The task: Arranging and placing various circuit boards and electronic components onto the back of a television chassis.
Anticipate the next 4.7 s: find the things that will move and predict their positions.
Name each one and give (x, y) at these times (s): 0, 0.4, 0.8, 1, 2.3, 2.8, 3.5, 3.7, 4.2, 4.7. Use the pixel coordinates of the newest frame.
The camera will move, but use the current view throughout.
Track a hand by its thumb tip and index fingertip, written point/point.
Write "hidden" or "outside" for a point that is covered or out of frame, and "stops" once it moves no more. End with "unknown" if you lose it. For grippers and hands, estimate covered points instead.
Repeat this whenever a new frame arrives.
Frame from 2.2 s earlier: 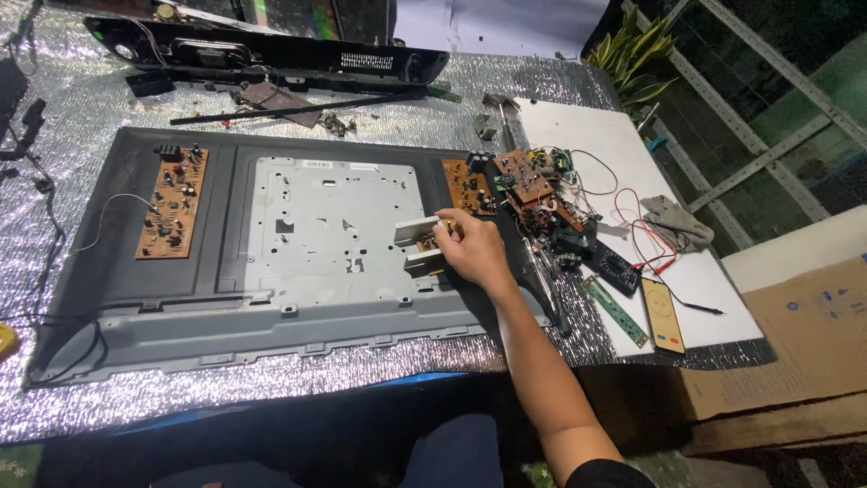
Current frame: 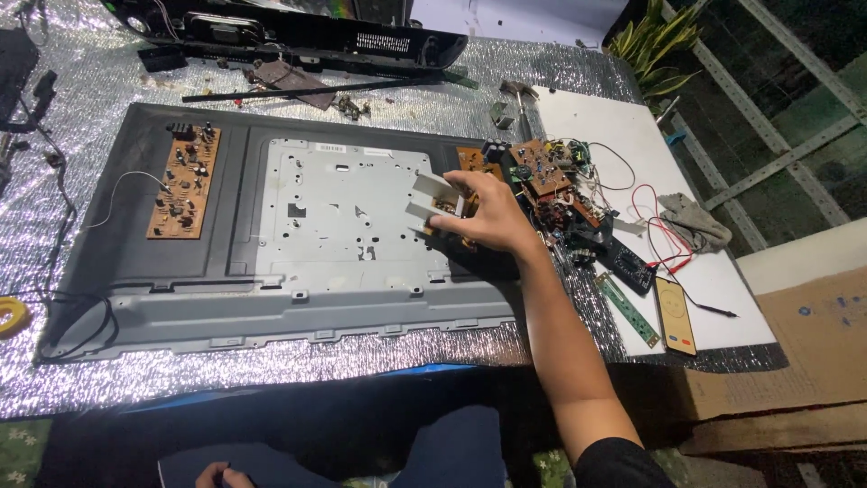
circuit board with aluminium heatsink: (444, 211) (416, 260) (407, 261) (414, 262) (417, 269) (415, 254) stops
right hand: (436, 224)/(447, 178) (393, 239)/(447, 214) (396, 249)/(424, 212) (419, 249)/(430, 208) (457, 289)/(447, 274) (438, 285)/(447, 267) (450, 275)/(448, 264) stops

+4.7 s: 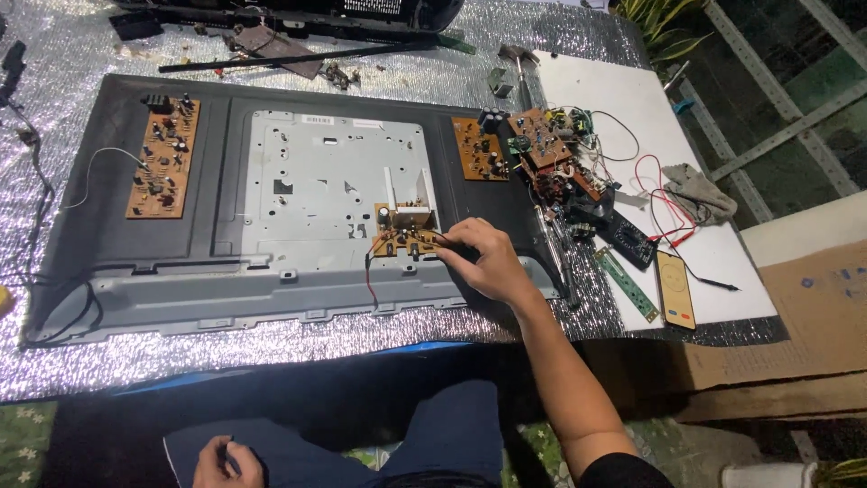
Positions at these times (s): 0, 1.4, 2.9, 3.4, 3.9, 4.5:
circuit board with aluminium heatsink: (406, 228) (406, 228) (434, 220) (430, 222) (426, 222) (439, 232)
right hand: (441, 254)/(441, 242) (445, 254)/(439, 239) (453, 218)/(451, 202) (452, 215)/(443, 200) (449, 218)/(440, 203) (461, 224)/(454, 210)

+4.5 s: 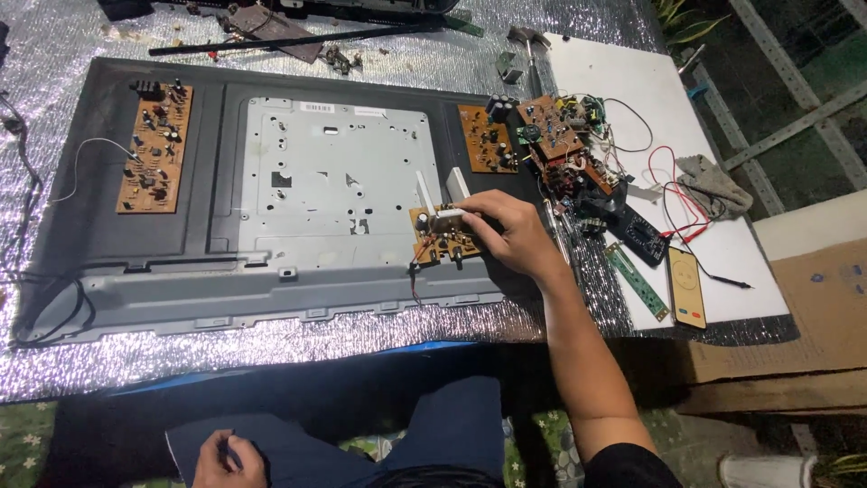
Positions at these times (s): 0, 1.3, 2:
circuit board with aluminium heatsink: (444, 228) (434, 221) (428, 222)
right hand: (468, 220)/(460, 205) (458, 216)/(451, 197) (443, 220)/(438, 201)

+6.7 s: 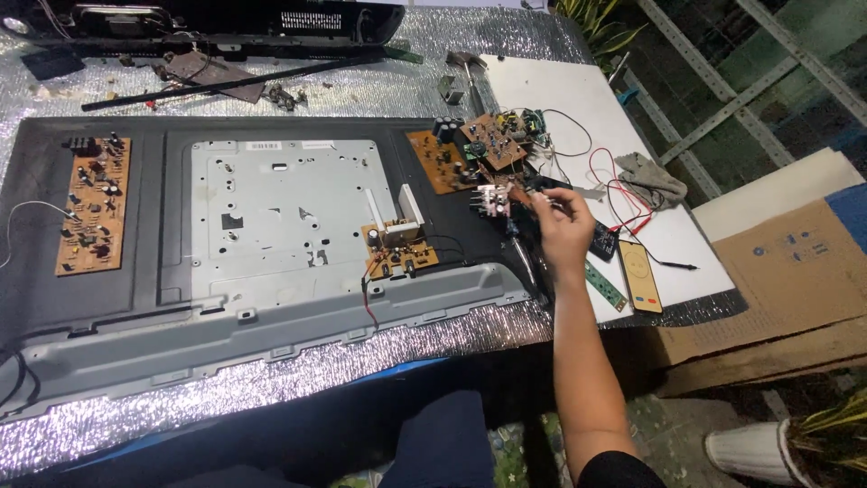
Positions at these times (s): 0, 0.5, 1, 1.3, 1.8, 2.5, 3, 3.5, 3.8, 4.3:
control board assembly with knobs and ribbon cable: (509, 199) (522, 199) (557, 188) (542, 181) (534, 201) (509, 270) (494, 293) (467, 282) (433, 245) (312, 197)
right hand: (535, 198)/(545, 195) (550, 201)/(558, 206) (580, 192)/(590, 195) (560, 187)/(572, 195) (562, 211)/(578, 209) (521, 277)/(514, 246) (490, 294)/(496, 267) (509, 255)/(508, 251) (479, 210)/(476, 207) (361, 144)/(362, 143)

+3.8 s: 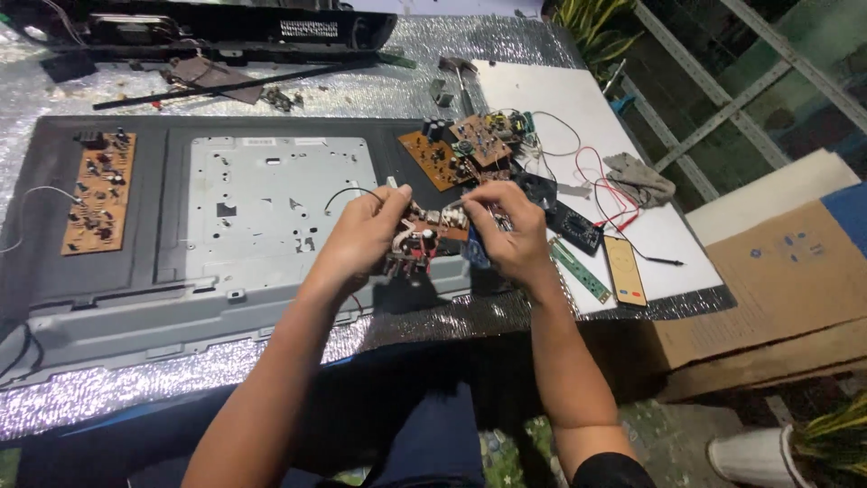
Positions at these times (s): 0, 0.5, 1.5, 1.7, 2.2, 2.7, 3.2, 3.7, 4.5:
control board assembly with knobs and ribbon cable: (424, 236) (312, 189) (221, 185) (215, 191) (212, 194) (190, 199) (160, 262) (153, 264) (152, 264)
left hand: (406, 193)/(413, 228) (287, 147)/(290, 203) (178, 154)/(165, 186) (171, 182)/(173, 204) (59, 266)/(72, 265) outside outside outside outside
right hand: (468, 203)/(465, 200) (358, 141)/(359, 139) (285, 181)/(274, 162) (261, 191)/(240, 154) (255, 189)/(238, 180) (233, 187)/(221, 179) (203, 243)/(195, 236) (200, 246)/(188, 238) (189, 261)/(163, 253)

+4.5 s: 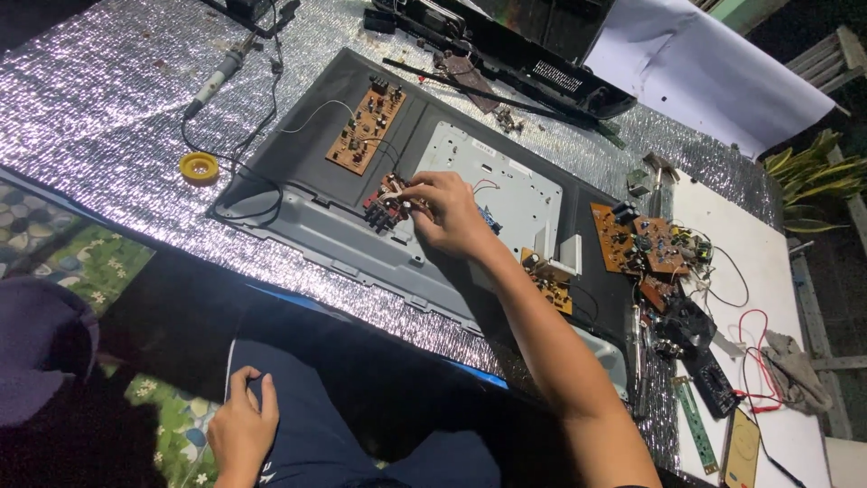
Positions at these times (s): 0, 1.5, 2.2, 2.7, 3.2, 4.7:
right hand: (416, 216)/(403, 200) (416, 224)/(407, 206) (425, 208)/(428, 181) (436, 210)/(430, 197) (436, 206)/(428, 195) (435, 206)/(422, 190)

